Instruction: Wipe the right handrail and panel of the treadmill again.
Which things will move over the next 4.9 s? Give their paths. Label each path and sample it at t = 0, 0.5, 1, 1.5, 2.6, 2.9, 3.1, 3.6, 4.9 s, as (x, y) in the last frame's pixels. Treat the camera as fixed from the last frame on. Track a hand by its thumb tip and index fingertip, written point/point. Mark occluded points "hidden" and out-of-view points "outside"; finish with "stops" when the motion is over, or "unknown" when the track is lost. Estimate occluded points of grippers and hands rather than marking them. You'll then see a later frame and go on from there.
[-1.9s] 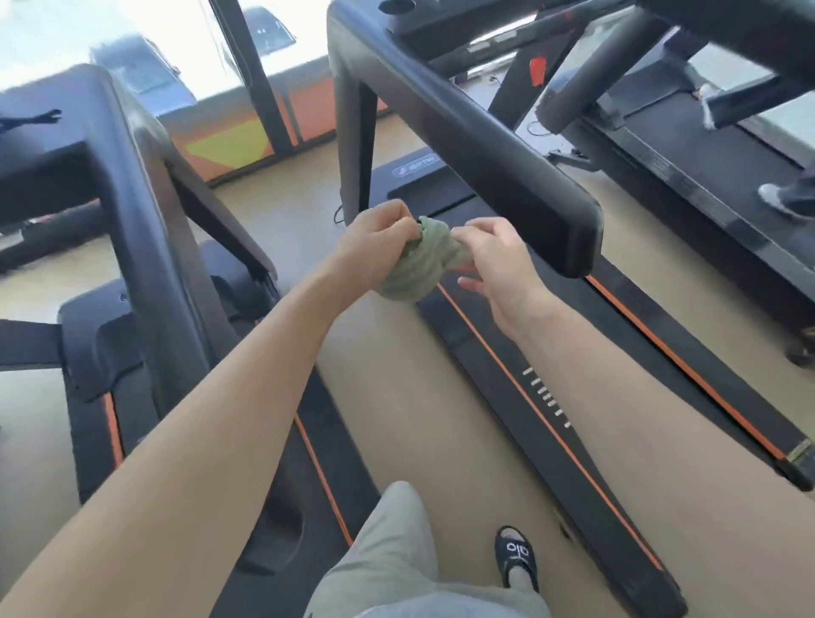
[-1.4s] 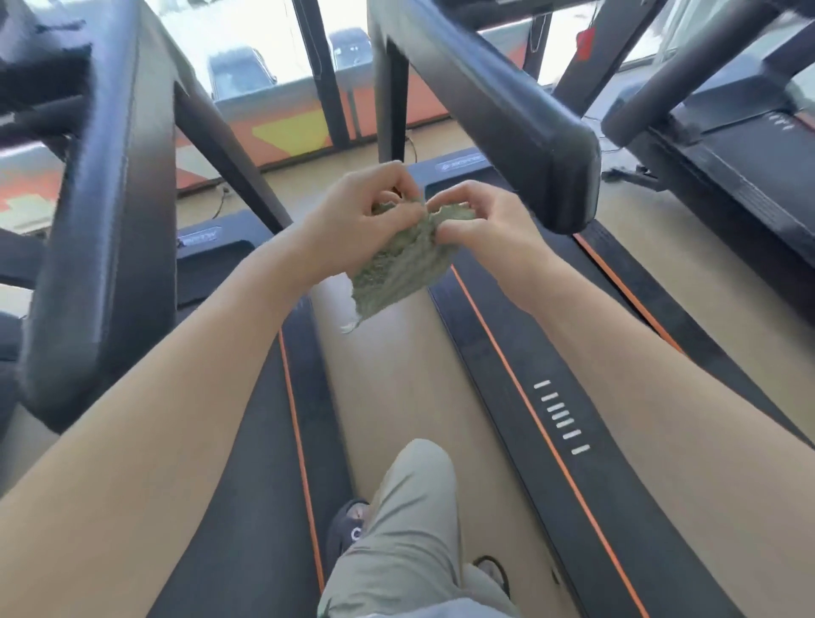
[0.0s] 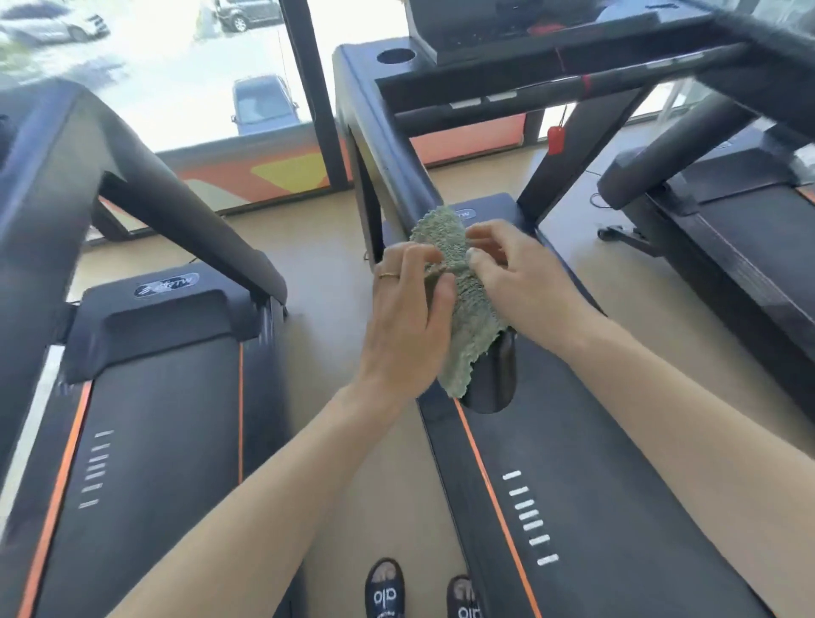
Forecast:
green cleaning cloth: (461, 299) (425, 211) (405, 216) (446, 270) (427, 324) (417, 320) (429, 348) (440, 321) (503, 269)
left hand: (439, 277)/(436, 260) (416, 229)/(407, 195) (339, 201)/(349, 190) (427, 164)/(393, 166) (416, 163)/(420, 185) (329, 196)/(350, 210) (341, 261)/(359, 265) (361, 273)/(385, 271) (419, 220)/(427, 239)
right hand: (473, 251)/(465, 232) (423, 214)/(436, 184) (406, 205)/(403, 168) (447, 226)/(436, 225) (459, 347)/(445, 304) (411, 305)/(395, 259) (434, 365)/(412, 320) (437, 379)/(411, 342) (492, 268)/(465, 273)

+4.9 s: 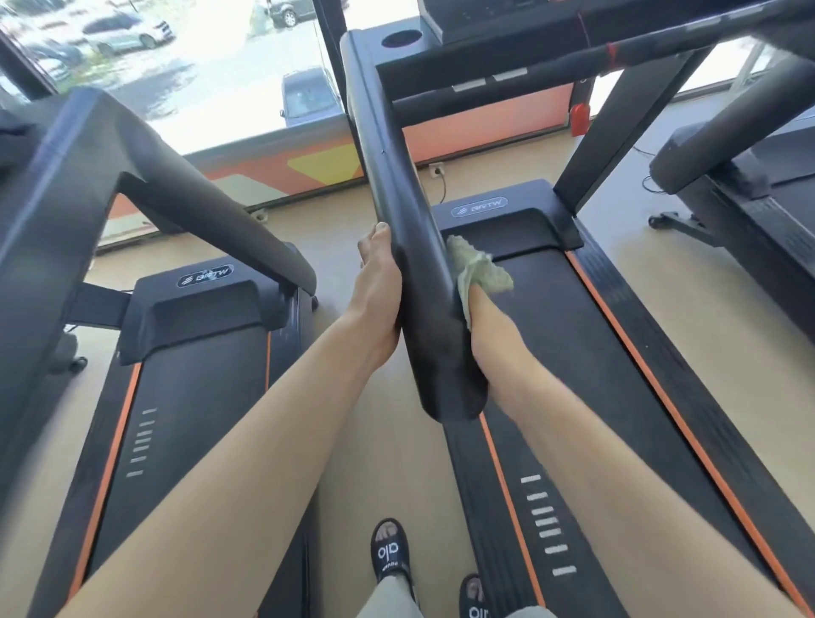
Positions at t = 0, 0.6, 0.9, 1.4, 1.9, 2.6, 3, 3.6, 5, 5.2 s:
green cleaning cloth: (475, 274) (381, 245) (361, 136) (386, 165) (401, 173) (382, 131) (387, 114) (370, 128) (395, 206) (380, 140)
left hand: (384, 220)/(405, 239) (321, 195)/(353, 216) (334, 143)/(344, 156) (389, 145)/(366, 146) (400, 147)/(364, 124) (402, 134)/(351, 118) (369, 83)/(349, 115) (343, 101)/(364, 140) (443, 215)/(438, 180) (413, 154)/(407, 123)
right hand: (459, 274)/(436, 277) (380, 261)/(377, 197) (360, 197)/(377, 135) (350, 209)/(391, 132) (445, 162)/(431, 115) (446, 134)/(417, 111) (438, 117)/(429, 104) (429, 118)/(424, 117) (431, 111)/(424, 106) (428, 114)/(422, 113)

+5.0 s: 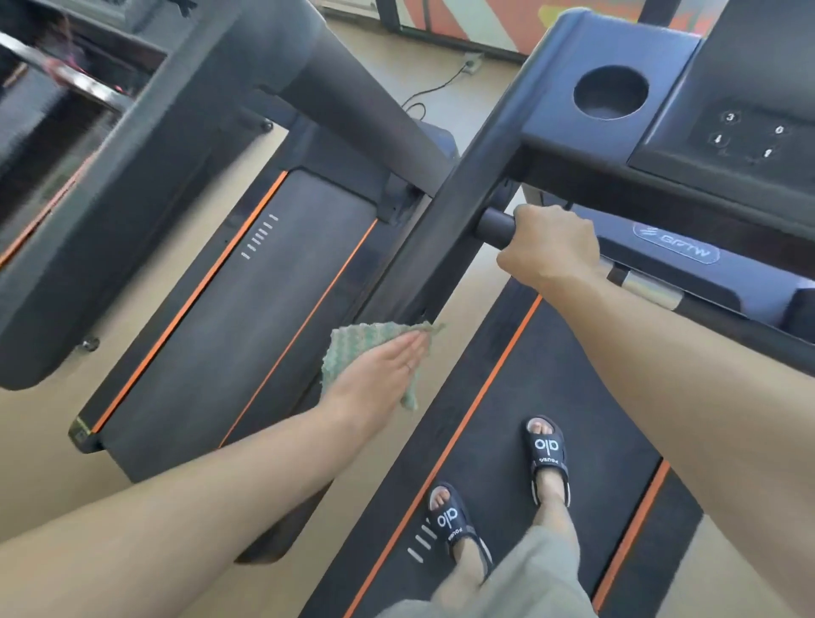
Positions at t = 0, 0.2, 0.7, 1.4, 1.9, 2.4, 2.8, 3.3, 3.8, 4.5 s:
green cleaning cloth: (367, 350) (426, 257) (400, 298) (453, 216) (484, 191) (509, 173) (471, 212) (474, 207) (526, 132) (549, 113)
left hand: (403, 388)/(440, 345) (448, 294)/(477, 251) (423, 343)/(452, 305) (449, 163)/(451, 213) (478, 195)/(444, 169) (498, 201)/(489, 128) (498, 204)/(495, 201) (490, 195)/(496, 197) (523, 122)/(505, 108) (601, 114)/(595, 104)
right hand: (524, 249)/(524, 236) (523, 246)/(524, 235) (524, 250)/(522, 236) (517, 254)/(515, 245) (512, 249)/(515, 242) (515, 246)/(525, 238) (523, 249)/(531, 240) (525, 248)/(530, 241) (608, 151)/(608, 138) (641, 52)/(639, 20)

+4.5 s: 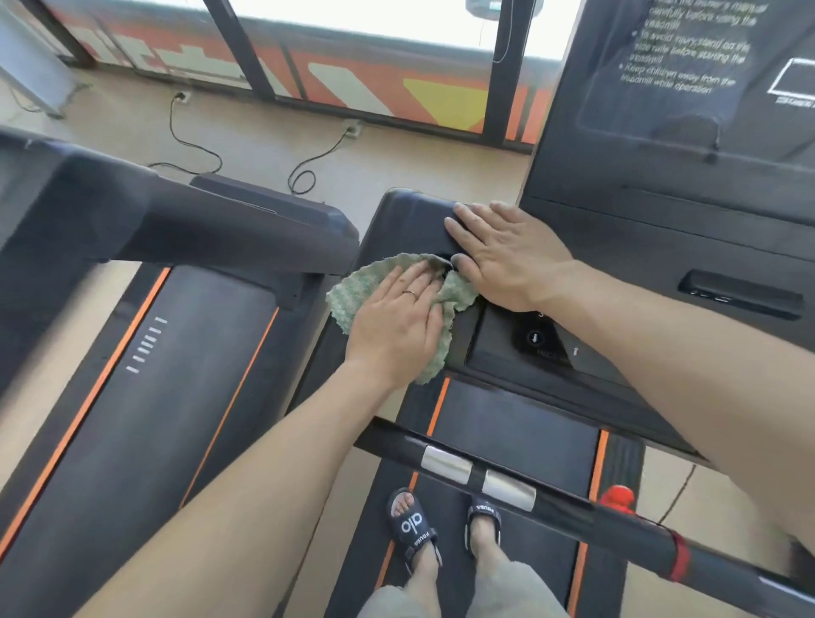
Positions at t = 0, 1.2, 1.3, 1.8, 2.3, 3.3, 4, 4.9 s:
green cleaning cloth: (388, 299) (377, 364) (430, 373) (437, 338) (405, 288) (430, 215) (445, 212) (355, 306)
left hand: (433, 305)/(431, 280) (390, 340)/(417, 332) (390, 346)/(421, 326) (456, 349)/(402, 349) (467, 308)/(459, 286) (494, 233)/(491, 204) (493, 214)/(484, 188) (343, 296)/(339, 306)
right hand: (453, 253)/(449, 212) (454, 252)/(449, 213) (453, 253)/(448, 214) (457, 250)/(451, 213) (503, 269)/(480, 231) (446, 466)/(440, 438) (439, 474)/(433, 457) (436, 477)/(440, 462)

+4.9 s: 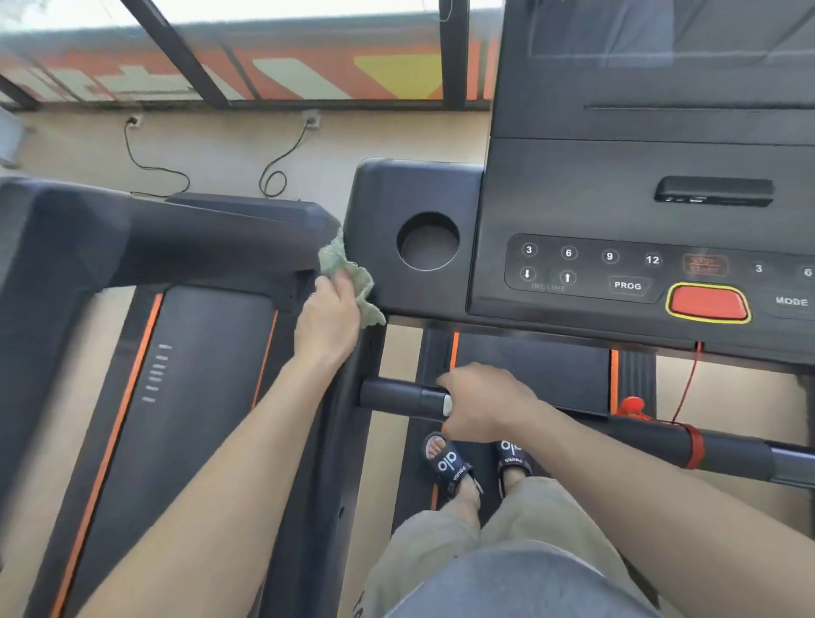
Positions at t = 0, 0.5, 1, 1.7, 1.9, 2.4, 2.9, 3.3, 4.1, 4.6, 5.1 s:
green cleaning cloth: (350, 280) (332, 338) (339, 345) (382, 401) (374, 404) (381, 398) (421, 407) (441, 405) (460, 401) (606, 436) (595, 422)
left hand: (337, 272)/(336, 285) (322, 318)/(348, 324) (325, 340)/(317, 353) (425, 401)/(423, 373) (406, 403)/(411, 393) (389, 407)/(408, 380) (379, 401)/(386, 387) (407, 427)/(418, 386) (436, 399)/(439, 380) (566, 419)/(571, 410) (562, 428)/(571, 405)
right hand: (458, 422)/(459, 408) (464, 416)/(461, 407) (464, 417)/(451, 405) (462, 400)/(457, 367) (432, 383)/(441, 360) (433, 391)/(437, 360) (441, 399)/(449, 373) (459, 374)/(458, 355) (539, 365)/(533, 385) (647, 357)/(637, 389) (654, 393)/(643, 414)

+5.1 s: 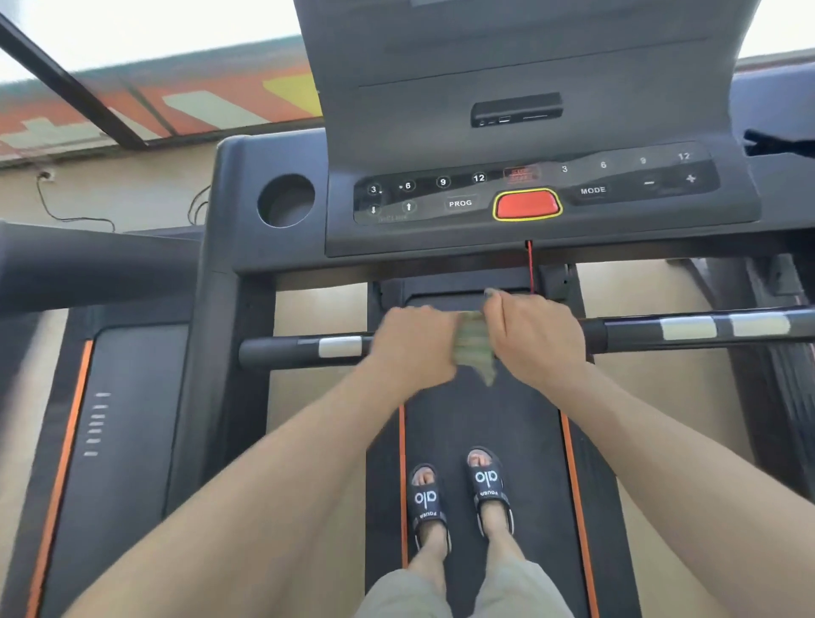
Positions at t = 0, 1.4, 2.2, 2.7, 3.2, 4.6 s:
green cleaning cloth: (472, 342) (500, 350) (628, 345) (720, 341) (710, 330) outside
left hand: (443, 352)/(452, 332) (540, 329)/(516, 342) (613, 365)/(595, 344) (691, 335)/(688, 324) (695, 345)/(682, 330) outside
right hand: (499, 294)/(506, 322) (579, 301)/(567, 296) (681, 294)/(654, 267) (733, 269)/(704, 288) (757, 266)/(748, 309) outside

